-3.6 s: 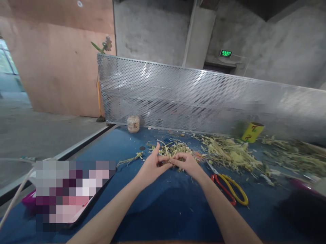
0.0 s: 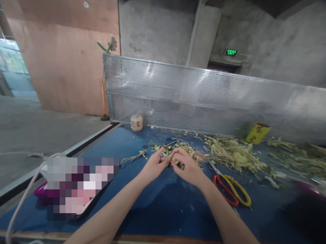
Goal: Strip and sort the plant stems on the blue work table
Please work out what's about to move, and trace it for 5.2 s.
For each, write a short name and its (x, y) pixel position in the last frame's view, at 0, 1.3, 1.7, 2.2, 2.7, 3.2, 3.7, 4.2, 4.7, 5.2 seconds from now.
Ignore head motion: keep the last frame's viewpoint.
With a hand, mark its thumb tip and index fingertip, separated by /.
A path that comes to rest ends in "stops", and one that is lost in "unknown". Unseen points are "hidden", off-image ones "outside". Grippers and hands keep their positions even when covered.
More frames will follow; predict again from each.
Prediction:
thin yellow-green plant stem: (171, 160) (167, 156) (163, 153) (166, 153) (171, 164) (175, 164) (173, 166) (174, 161) stops
right hand: (174, 164)/(174, 166) (172, 167)/(160, 159) (170, 170)/(158, 163) (170, 170)/(160, 164) (173, 158)/(170, 158) (175, 156)/(175, 158) (174, 156)/(177, 162) (179, 152)/(184, 160) (173, 159)/(171, 159) (174, 159)/(177, 162)

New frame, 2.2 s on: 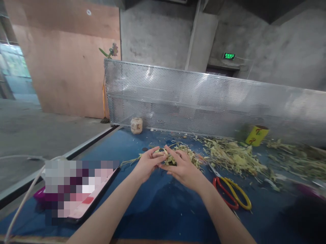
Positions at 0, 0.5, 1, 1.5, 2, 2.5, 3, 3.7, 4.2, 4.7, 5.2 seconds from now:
thin yellow-green plant stem: (165, 155) (170, 166) (174, 167) (172, 169) (173, 163) (174, 165) (172, 164) (170, 173) (171, 171) (169, 168) (173, 160)
left hand: (167, 155)/(162, 146) (174, 168)/(167, 150) (179, 171)/(176, 154) (176, 164)/(167, 147) (175, 159)/(167, 143) (172, 163)/(164, 141) (169, 164)/(165, 143) (175, 163)/(164, 145) (172, 163)/(163, 143) (170, 156)/(156, 135) (174, 164)/(160, 143)
right hand: (169, 172)/(159, 166) (172, 160)/(169, 160) (174, 158)/(175, 160) (173, 158)/(177, 165) (178, 155)/(183, 162) (173, 162)/(171, 161) (174, 162)/(177, 164) (167, 170)/(168, 174) (167, 172)/(170, 175) (166, 167)/(169, 170) (173, 157)/(173, 158)

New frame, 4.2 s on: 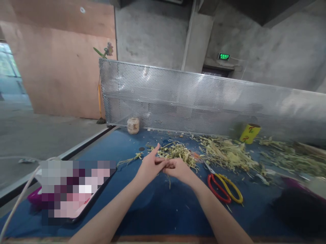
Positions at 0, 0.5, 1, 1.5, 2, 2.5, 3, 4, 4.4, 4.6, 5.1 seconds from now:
thin yellow-green plant stem: (167, 169) (164, 167) (169, 158) (171, 159) (168, 159) (166, 156) (167, 157) (168, 159) (169, 162) (168, 159) (165, 159)
left hand: (168, 161)/(158, 143) (165, 154)/(152, 135) (169, 162)/(156, 142) (171, 165)/(163, 145) (165, 155)/(153, 140) (163, 151)/(151, 139) (169, 158)/(158, 140) (172, 161)/(161, 142) (173, 164)/(163, 145) (169, 156)/(157, 142) (166, 154)/(151, 141)
right hand: (162, 170)/(165, 173) (161, 166)/(164, 168) (168, 156)/(169, 156) (170, 154)/(173, 158) (170, 154)/(171, 161) (166, 158)/(168, 162) (169, 155)/(169, 149) (169, 158)/(171, 160) (168, 157)/(172, 161) (170, 152)/(169, 154) (164, 161)/(163, 162)

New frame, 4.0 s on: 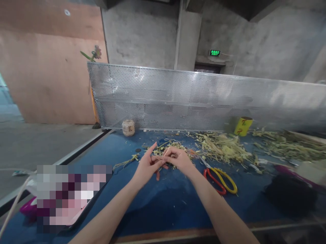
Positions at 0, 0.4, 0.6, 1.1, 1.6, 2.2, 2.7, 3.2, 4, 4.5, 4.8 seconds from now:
thin yellow-green plant stem: (163, 158) (164, 161) (163, 158) (160, 158) (162, 157) (166, 157) (168, 156) (168, 151) (162, 162) (160, 161) (163, 158)
left hand: (166, 160)/(155, 142) (168, 163)/(158, 145) (163, 155)/(152, 142) (160, 153)/(146, 141) (160, 155)/(150, 139) (164, 160)/(146, 140) (167, 160)/(159, 144) (166, 158)/(157, 145) (164, 160)/(152, 141) (162, 159)/(156, 145) (163, 160)/(156, 143)
right hand: (164, 157)/(166, 159) (163, 156)/(167, 160) (164, 151)/(164, 153) (159, 161)/(159, 162) (159, 159)/(164, 166) (166, 149)/(163, 157) (166, 154)/(167, 157) (169, 152)/(167, 143) (167, 158)/(165, 158) (160, 167)/(160, 163) (162, 158)/(165, 156)

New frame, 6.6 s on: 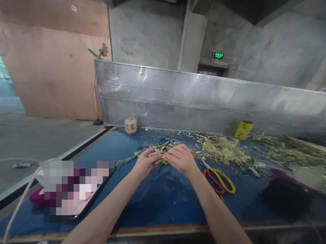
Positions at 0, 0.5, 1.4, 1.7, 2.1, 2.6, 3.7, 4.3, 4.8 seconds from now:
left hand: (162, 155)/(157, 147) (165, 156)/(154, 144) (165, 155)/(158, 143) (165, 154)/(160, 143) (163, 153)/(157, 145) (167, 160)/(160, 147) (165, 154)/(161, 145) stops
right hand: (166, 159)/(165, 157) (164, 157)/(164, 157) (165, 154)/(166, 160) (165, 152)/(165, 159) (167, 151)/(166, 152) (164, 159)/(162, 159) (167, 158)/(159, 156) (166, 159)/(168, 160) (165, 159)/(167, 161)

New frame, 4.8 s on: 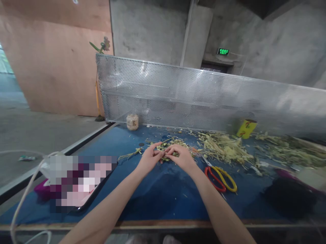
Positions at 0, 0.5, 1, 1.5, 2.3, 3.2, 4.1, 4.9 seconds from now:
left hand: (167, 152)/(163, 143) (165, 151)/(162, 143) (164, 150)/(161, 144) (161, 150)/(160, 146) (162, 149)/(163, 146) (164, 152)/(159, 143) (170, 156)/(158, 139) (169, 155)/(158, 136)
right hand: (167, 155)/(169, 157) (165, 153)/(163, 156) (165, 153)/(160, 151) (163, 158)/(157, 153) (166, 154)/(162, 154) (168, 154)/(165, 155) (168, 152)/(167, 151) (166, 156)/(164, 155)

